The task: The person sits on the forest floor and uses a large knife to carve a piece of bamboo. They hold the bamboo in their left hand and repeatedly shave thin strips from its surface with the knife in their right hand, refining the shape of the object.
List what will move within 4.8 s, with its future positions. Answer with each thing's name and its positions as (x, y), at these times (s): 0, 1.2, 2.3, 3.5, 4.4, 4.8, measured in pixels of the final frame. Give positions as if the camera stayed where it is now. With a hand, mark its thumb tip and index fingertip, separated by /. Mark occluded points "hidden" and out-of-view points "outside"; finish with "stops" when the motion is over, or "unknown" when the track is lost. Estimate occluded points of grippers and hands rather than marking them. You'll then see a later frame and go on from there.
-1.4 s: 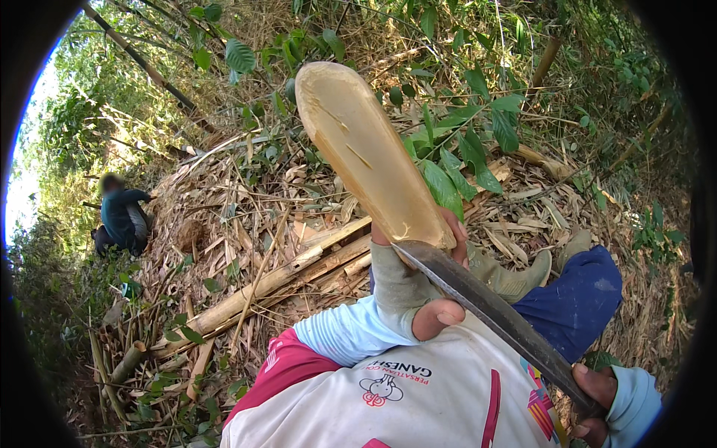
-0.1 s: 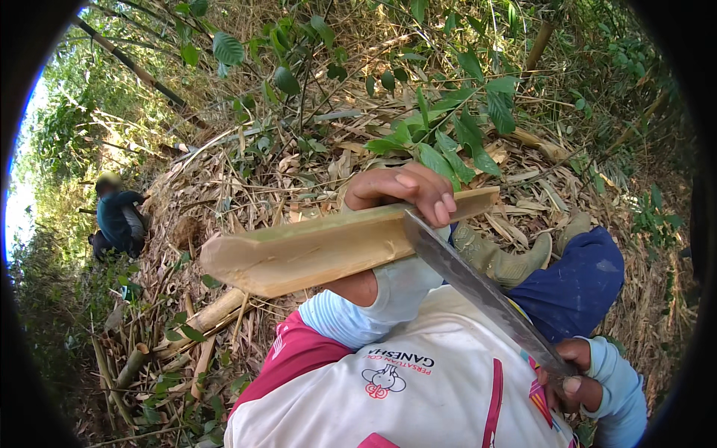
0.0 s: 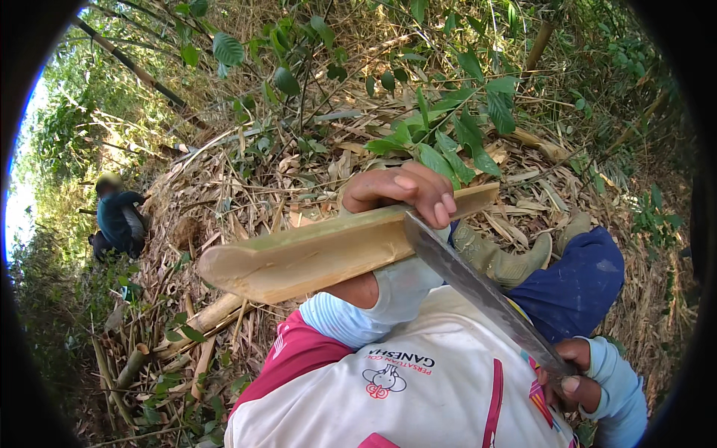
carved bamboo scoop: (375, 239) (368, 229) (549, 218) (525, 159) (522, 146) (537, 170)
large knife with wooden handle: (493, 302) (520, 250) (652, 98) (587, 239) (592, 255) (606, 263)
left hand: (307, 285)/(403, 188) (311, 349)/(285, 215) (462, 250)/(506, 251) (484, 247)/(506, 230) (480, 248)/(486, 216) (480, 251)/(487, 221)
right hand: (566, 378)/(550, 367) (565, 343)/(555, 329) (612, 108)/(628, 95) (607, 307)/(606, 297) (621, 329)/(620, 337) (637, 341)/(640, 335)

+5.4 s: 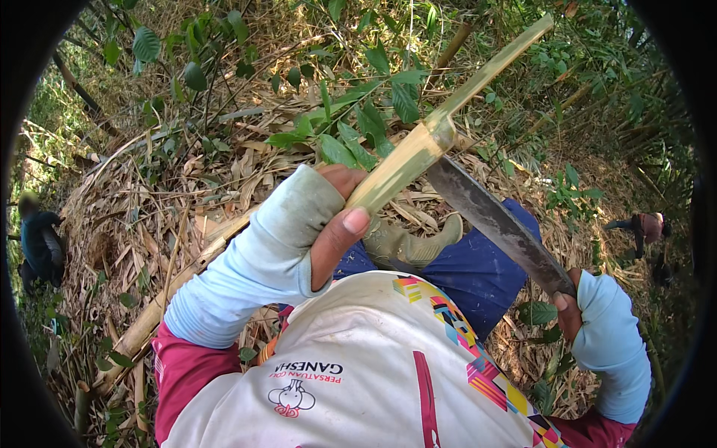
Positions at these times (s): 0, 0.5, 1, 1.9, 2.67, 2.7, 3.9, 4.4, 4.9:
carved bamboo scoop: (426, 142) (417, 155) (420, 162) (408, 160) (414, 162) (415, 164) (394, 132) (400, 139) (400, 146)
large knife with wooden handle: (510, 235) (497, 247) (485, 256) (467, 249) (474, 246) (475, 248) (486, 226) (475, 223) (466, 237)
left hand: (371, 211)/(375, 197) (373, 223)/(379, 205) (373, 225)/(382, 207) (369, 223)/(383, 214) (377, 220)/(388, 200) (377, 221)/(389, 203) (349, 186)/(370, 184) (358, 200)/(380, 198) (355, 212)/(371, 208)
right hand: (564, 301)/(568, 290) (539, 316)/(541, 308) (529, 314)/(541, 333) (507, 307)/(513, 292) (508, 305)/(515, 303) (509, 305)/(517, 303) (515, 287)/(514, 294) (505, 287)/(514, 291) (489, 305)/(496, 287)

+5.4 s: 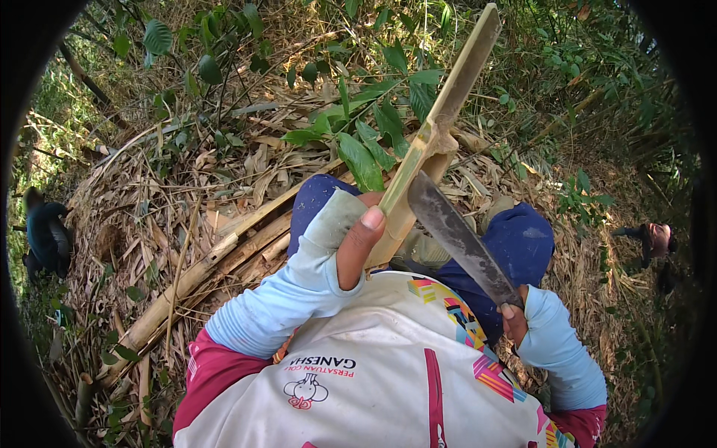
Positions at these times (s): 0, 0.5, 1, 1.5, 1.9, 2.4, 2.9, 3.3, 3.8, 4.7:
carved bamboo scoop: (429, 150) (439, 162) (426, 163) (426, 159) (437, 145) (437, 146) (431, 142) (428, 147) (422, 144) (404, 122)
large knife with wooden handle: (470, 250) (494, 237) (474, 247) (463, 253) (484, 242) (493, 236) (481, 237) (465, 245) (464, 243) (521, 207)
left hand: (375, 211)/(390, 204) (382, 215)/(385, 227) (379, 216)/(379, 230) (385, 210)/(390, 228) (384, 201)/(403, 193) (388, 206)/(407, 190) (396, 216)/(410, 184) (396, 210)/(405, 189) (394, 199)/(405, 181) (392, 213)/(409, 180)
right hand: (504, 312)/(513, 309) (526, 295)/(531, 284) (493, 306)/(497, 301) (483, 308)/(478, 314) (506, 295)/(507, 305) (519, 293)/(526, 294) (505, 299)/(509, 284) (480, 305)/(485, 289) (477, 294)/(472, 305) (500, 261)/(499, 255)

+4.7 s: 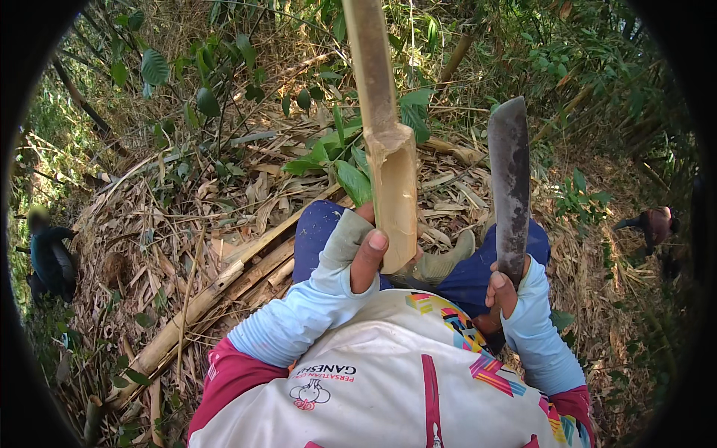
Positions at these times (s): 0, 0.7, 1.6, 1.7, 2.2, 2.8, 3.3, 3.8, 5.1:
carved bamboo scoop: (391, 151) (353, 207) (430, 281) (428, 264) (373, 209) (343, 201) (333, 204) (319, 168) (296, 61)
large knife with wooden handle: (512, 218) (506, 174) (525, 129) (529, 112) (528, 199) (521, 205) (518, 203) (534, 194) (375, 217)
left hand: (384, 238)/(401, 204) (440, 254)/(450, 213) (428, 303)/(434, 272) (435, 282)/(433, 247) (382, 233)/(371, 184) (364, 240)/(332, 169) (355, 240)/(320, 171) (336, 199)/(312, 144) (360, 83)/(274, 47)
right hand: (494, 273)/(495, 267) (465, 232)/(480, 208) (510, 202)/(513, 163) (510, 174)/(515, 139) (515, 247)/(506, 229) (500, 280)/(497, 234) (498, 275)/(504, 242) (528, 259)/(528, 220) (424, 292)/(395, 275)

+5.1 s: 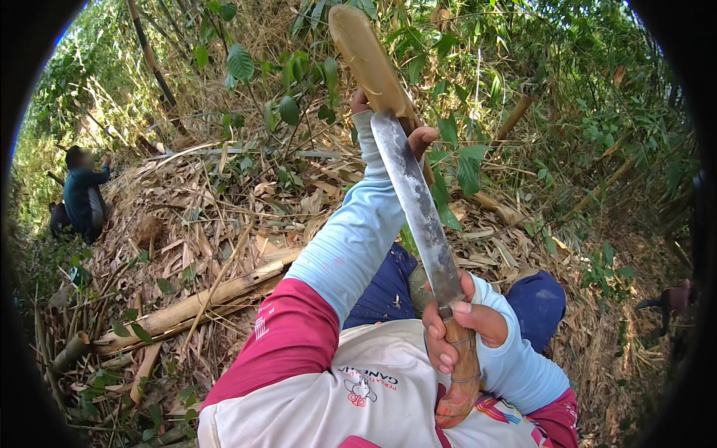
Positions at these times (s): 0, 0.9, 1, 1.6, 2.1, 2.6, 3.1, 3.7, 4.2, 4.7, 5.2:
carved bamboo scoop: (390, 101) (408, 103) (411, 107) (419, 120) (425, 120) (424, 126) (436, 134) (441, 145) (441, 139) (442, 148) (441, 168)
large knife with wooden handle: (431, 241) (442, 255) (444, 258) (442, 258) (442, 256) (448, 255) (450, 254) (448, 253) (451, 254) (445, 249) (442, 255)
left hand: (439, 133)/(371, 83) (390, 100)/(406, 87) (391, 105)/(410, 93) (451, 131)/(431, 138) (441, 129)/(434, 141) (436, 149)/(416, 118) (418, 129)/(430, 134) (452, 156)/(439, 155) (436, 146)/(431, 144) (455, 161)/(442, 160) (455, 184)/(431, 173)
right hand: (458, 307)/(436, 292) (471, 305)/(433, 291) (471, 308)/(434, 294) (460, 304)/(428, 287) (458, 294)/(426, 278) (464, 296)/(433, 283) (463, 294)/(434, 279) (459, 285)/(435, 273) (463, 291)/(437, 276) (454, 277)/(431, 266) (448, 281)/(428, 268)

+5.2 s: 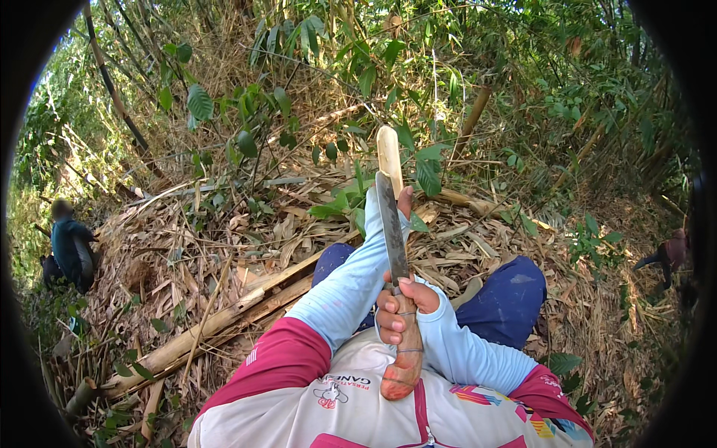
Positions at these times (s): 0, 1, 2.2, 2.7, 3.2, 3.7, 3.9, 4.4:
carved bamboo scoop: (393, 175) (406, 221) (425, 237) (425, 240) (428, 240) (431, 235) (425, 232) (419, 225)
large knife with wooden handle: (397, 258) (493, 243) (456, 309) (458, 312) (455, 312) (448, 305) (442, 299) (444, 306)
left hand: (409, 187)/(386, 181) (394, 203)/(410, 198) (444, 325)/(415, 212) (443, 320)/(410, 214) (437, 317)/(416, 227) (436, 296)/(422, 245) (430, 293)/(419, 247) (431, 289)/(415, 207)
right hand: (406, 281)/(385, 272) (473, 297)/(481, 261) (504, 359)/(502, 331) (513, 356)/(504, 329) (505, 357)/(496, 332) (494, 361)/(490, 330) (478, 361)/(481, 329) (486, 361)/(483, 331)

